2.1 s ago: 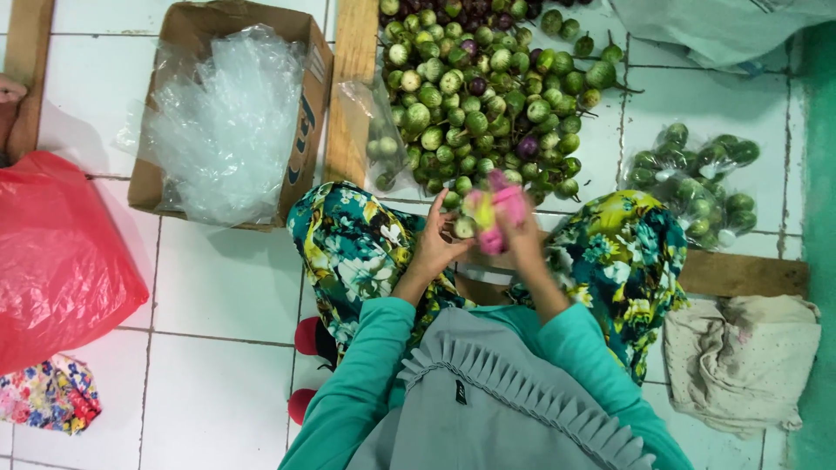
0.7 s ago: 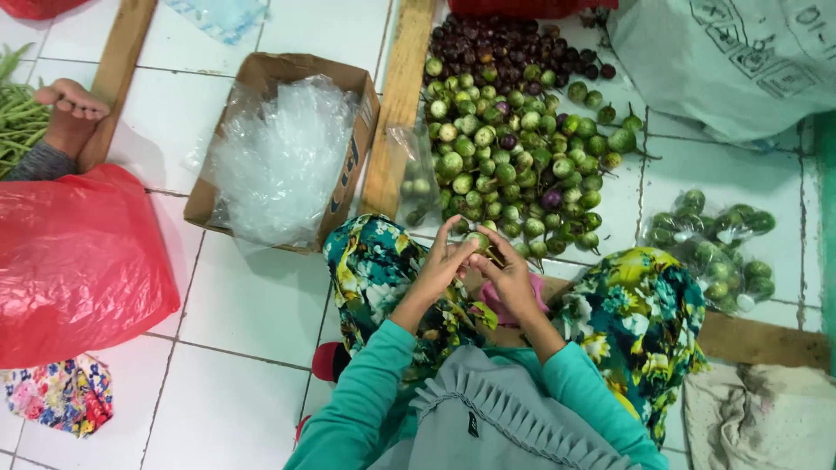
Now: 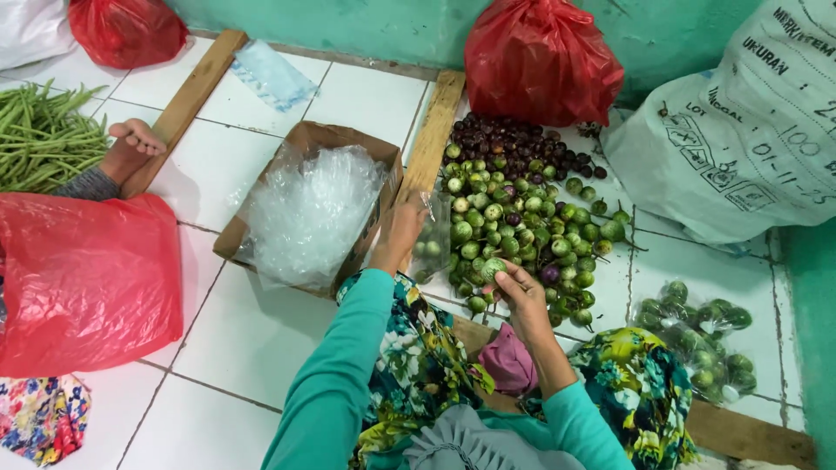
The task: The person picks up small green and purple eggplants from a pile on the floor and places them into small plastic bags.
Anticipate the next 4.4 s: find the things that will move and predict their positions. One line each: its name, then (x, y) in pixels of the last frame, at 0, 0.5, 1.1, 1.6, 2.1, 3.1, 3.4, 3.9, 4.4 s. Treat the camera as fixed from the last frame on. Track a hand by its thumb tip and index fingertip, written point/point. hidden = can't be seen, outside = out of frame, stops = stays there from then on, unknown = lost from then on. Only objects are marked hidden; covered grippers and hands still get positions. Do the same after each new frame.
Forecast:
pink and yellow cloth: (507, 360) (507, 360) (507, 360) (507, 360) (497, 359) (528, 331) (545, 334) (494, 344) (529, 324)
small green eggplant: (494, 270) (492, 260) (435, 233) hidden hidden hidden hidden hidden hidden
small clear bag of eggplants: (431, 238) (434, 243) (431, 265) (432, 260) (459, 252) (465, 257) stops
small green eggplant: hidden hidden hidden hidden hidden (475, 299) (482, 311) (490, 321) (499, 333)
left hand: (424, 210)/(420, 187) (427, 216)/(434, 209) (419, 254)/(430, 249) (415, 256)/(421, 254) (443, 252)/(450, 232) (479, 312)/(469, 288) (483, 319)/(480, 301) (493, 346)/(490, 320) (501, 347)/(498, 319)
right hand: (501, 274)/(494, 263) (504, 261)/(490, 251) (434, 232)/(442, 230) (433, 246)/(435, 220) (494, 329)/(491, 311) (527, 335)/(539, 311) (550, 342)/(552, 320) (500, 338)/(500, 327) (527, 324)/(536, 301)

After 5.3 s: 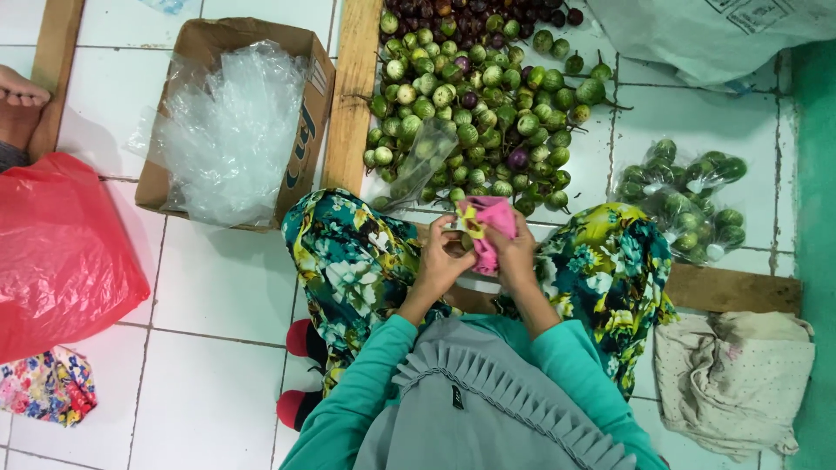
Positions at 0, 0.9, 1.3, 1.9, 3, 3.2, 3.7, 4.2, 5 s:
pink and yellow cloth: (487, 228) (462, 244) (510, 215) (465, 258) (452, 292) stops
small clear bag of eggplants: (421, 163) (421, 163) (421, 163) (421, 163) (437, 180) (427, 182) (416, 191) (412, 194) (410, 197)
small green eggplant: (466, 240) (460, 239) (457, 238) (445, 228) (433, 170) (430, 157) (418, 165) (414, 172) (406, 173)
left hand: (476, 254)/(454, 219) (454, 245)/(464, 244) (444, 233)/(459, 235) (423, 221)/(440, 221) (415, 168)/(423, 163) (402, 174)/(412, 166) (390, 185)/(399, 175) (389, 192)/(398, 186) (389, 195)/(395, 187)
right hand: (484, 229)/(491, 210) (467, 245)/(476, 219) (514, 215)/(516, 202) (476, 253)/(482, 224) (454, 137)/(456, 144) (440, 141)/(452, 142) (432, 141)/(431, 150) (419, 153)/(432, 153) (410, 152)/(418, 149)

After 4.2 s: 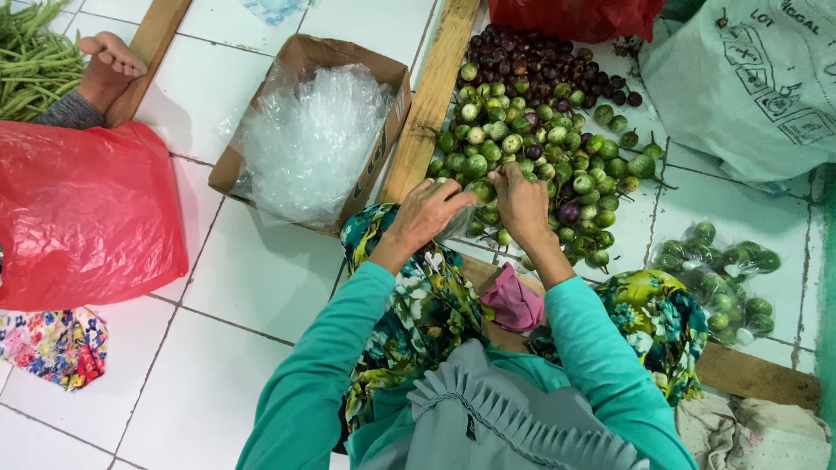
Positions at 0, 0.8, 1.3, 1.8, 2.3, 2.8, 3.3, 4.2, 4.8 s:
small clear bag of eggplants: (469, 213) (467, 215) (454, 208) (496, 200) (538, 219) (543, 251) (552, 279) (534, 301) (523, 320)
left hand: (460, 202)/(471, 198) (459, 206)/(468, 198) (441, 191)/(444, 184) (485, 230)/(469, 161) (540, 236)/(541, 228) (566, 293)/(561, 266) (560, 300)/(565, 313) (538, 322)/(539, 338) (543, 333)/(541, 346)
right hand: (490, 174)/(501, 177) (485, 172)/(490, 171) (459, 203)/(462, 199) (501, 196)/(500, 184) (575, 197)/(579, 182) (536, 236)/(533, 220) (608, 244)/(608, 226) (585, 304)/(575, 260) (531, 306)/(524, 272)

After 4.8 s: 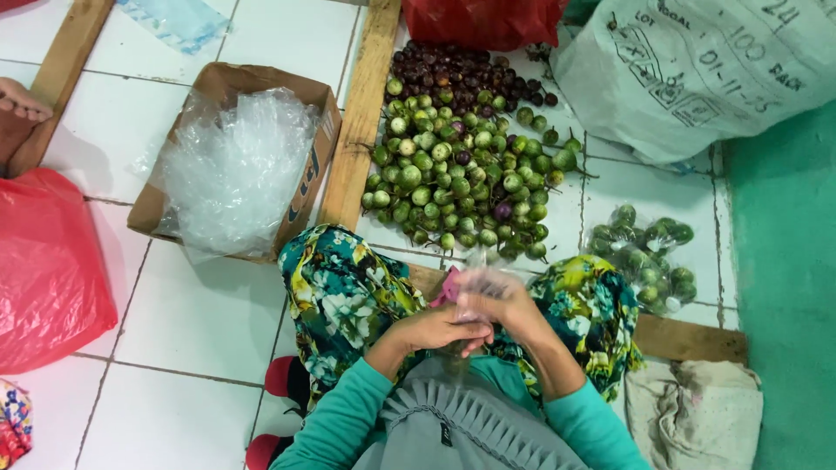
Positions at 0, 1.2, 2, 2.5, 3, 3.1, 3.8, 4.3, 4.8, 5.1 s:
small clear bag of eggplants: (468, 320) (447, 352) (460, 289) (452, 287) (456, 285) (456, 285) (503, 285) (606, 278) (706, 281) (649, 286)
left hand: (485, 330)/(486, 342) (480, 330)/(473, 343) (459, 275)/(466, 252) (459, 269)/(453, 270) (457, 267)/(453, 267) (456, 268)/(454, 269) (490, 263)/(497, 263) (614, 257)/(608, 252) (735, 254)/(726, 250) (669, 258)/(653, 265)
right hand: (468, 305)/(460, 274) (495, 320)/(476, 295) (468, 269)/(467, 273) (463, 279)/(462, 269) (465, 275)/(468, 264) (468, 273)/(472, 258) (513, 270)/(515, 255) (630, 265)/(638, 248) (734, 259)/(753, 253) (665, 278)/(679, 271)

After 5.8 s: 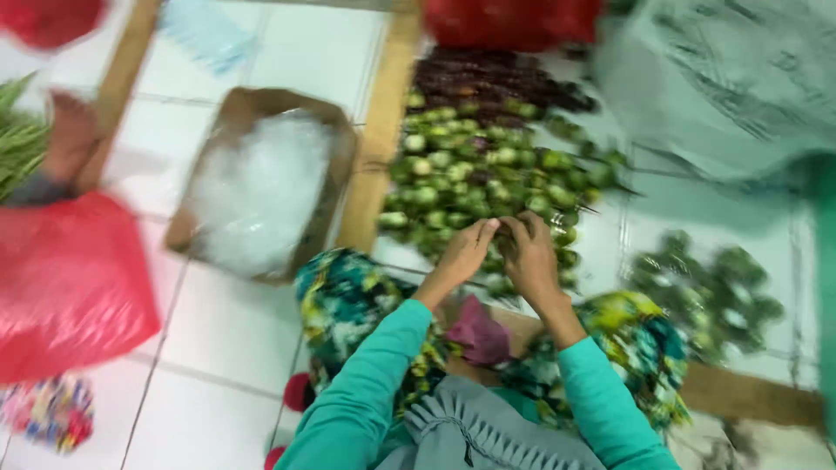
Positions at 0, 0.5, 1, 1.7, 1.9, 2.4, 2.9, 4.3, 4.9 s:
pink and yellow cloth: (477, 332) (477, 332) (477, 332) (477, 332) (477, 332) (481, 318) (485, 305) (497, 284) (496, 288)
left hand: (493, 223)/(494, 225) (261, 261)/(251, 250) (269, 268)/(256, 249) (371, 243)/(380, 233) (431, 258)/(437, 248) (481, 281)/(494, 267) (482, 315)/(481, 309) (475, 314)/(463, 276) (477, 323)/(453, 267)
right hand: (503, 240)/(507, 218) (285, 244)/(270, 231) (274, 251)/(276, 245) (388, 284)/(387, 266) (444, 311)/(443, 293) (456, 342)/(457, 327) (485, 298)/(484, 284) (505, 278)/(500, 266) (492, 289)/(499, 270)

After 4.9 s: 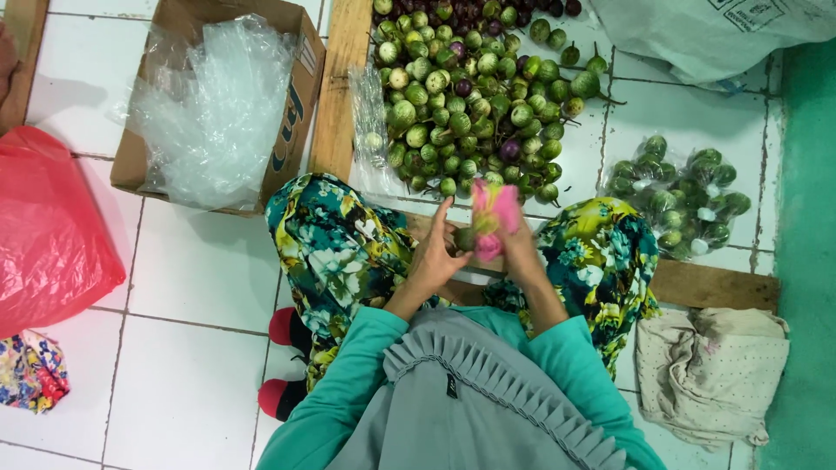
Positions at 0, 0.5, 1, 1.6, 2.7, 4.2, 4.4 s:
pink and yellow cloth: (492, 218) (480, 216) (485, 218) (470, 223) (491, 252) stops
small clear plastic bag: (372, 132) (372, 132) (372, 132) (372, 132) (372, 132) (449, 198) (447, 202)
small green eggplant: (464, 239) (457, 232) (454, 233) (443, 236) (454, 233) (494, 185) (483, 193)
left hand: (471, 255)/(447, 197) (472, 248)/(449, 202) (466, 248)/(458, 219) (461, 245)/(443, 206) (460, 231)/(463, 233) (423, 211)/(423, 206) (427, 217)/(426, 213)
right hand: (488, 220)/(494, 201) (482, 221)/(483, 203) (476, 228)/(489, 197) (464, 230)/(472, 206) (458, 250)/(462, 221) (499, 196)/(509, 166) (485, 202)/(490, 175)

